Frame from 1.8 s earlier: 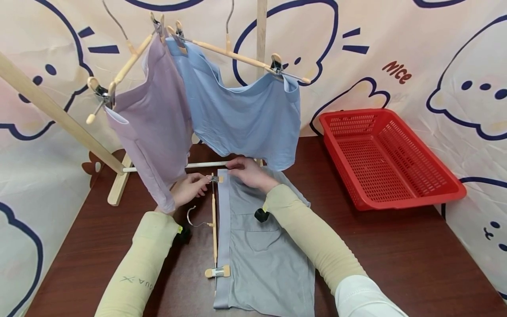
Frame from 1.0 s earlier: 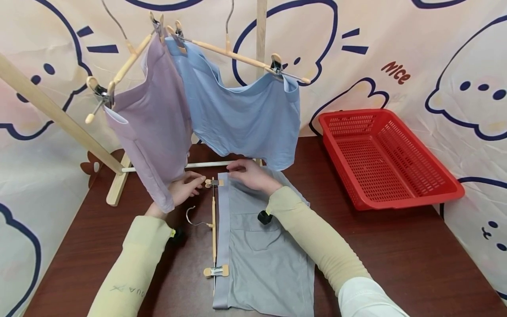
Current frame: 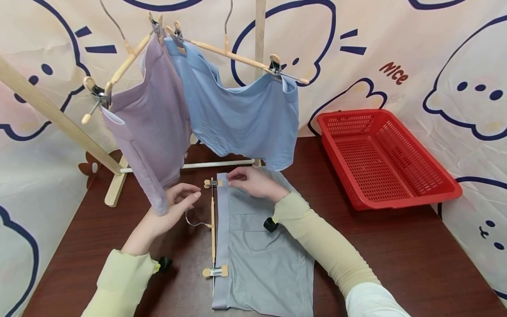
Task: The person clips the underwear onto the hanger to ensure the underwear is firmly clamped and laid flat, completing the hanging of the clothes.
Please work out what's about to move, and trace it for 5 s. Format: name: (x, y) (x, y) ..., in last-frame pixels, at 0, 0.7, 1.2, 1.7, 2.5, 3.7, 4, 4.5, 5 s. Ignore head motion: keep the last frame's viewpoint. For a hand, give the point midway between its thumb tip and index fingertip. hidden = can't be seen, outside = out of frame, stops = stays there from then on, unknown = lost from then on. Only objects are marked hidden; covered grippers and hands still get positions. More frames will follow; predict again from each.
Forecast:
wooden clip hanger: (213, 226) (213, 226) (213, 226) (213, 227) (213, 225) (211, 223) (210, 219) (212, 217) (216, 214)
left hand: (194, 192) (198, 206) (203, 235) (208, 271) (203, 274) (200, 266) (197, 264) (193, 267) (192, 261)
right hand: (223, 181) (220, 194) (220, 206) (218, 216) (212, 247) (211, 256) (209, 256) (213, 257) (218, 262)

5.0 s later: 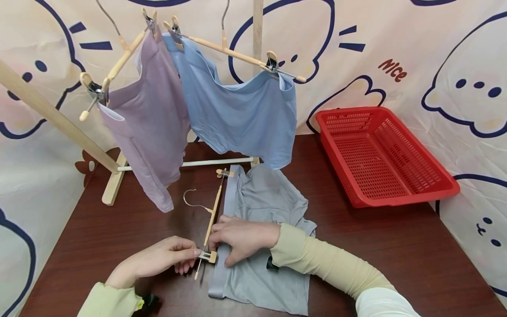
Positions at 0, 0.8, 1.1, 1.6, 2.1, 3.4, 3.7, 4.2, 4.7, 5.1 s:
wooden clip hanger: (214, 212) (217, 203) (218, 203) stops
left hand: (190, 260) (190, 244) (192, 244) stops
right hand: (216, 261) (216, 255) (219, 250) (215, 244) (221, 248) (212, 245) (213, 238) (218, 244) (216, 244) (214, 237)

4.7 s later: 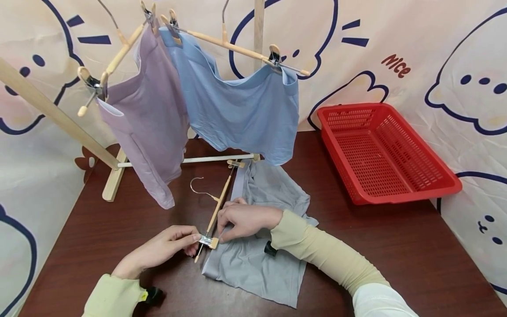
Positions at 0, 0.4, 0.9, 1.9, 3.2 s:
wooden clip hanger: (219, 202) (220, 202) (220, 203) (215, 203) (201, 210)
gray underwear: (261, 235) (260, 235) (259, 234) (257, 234) (236, 238)
left hand: (193, 243) (194, 244) (206, 227) (209, 226) (194, 238)
right hand: (215, 241) (214, 234) (211, 232) (229, 200) (248, 173)

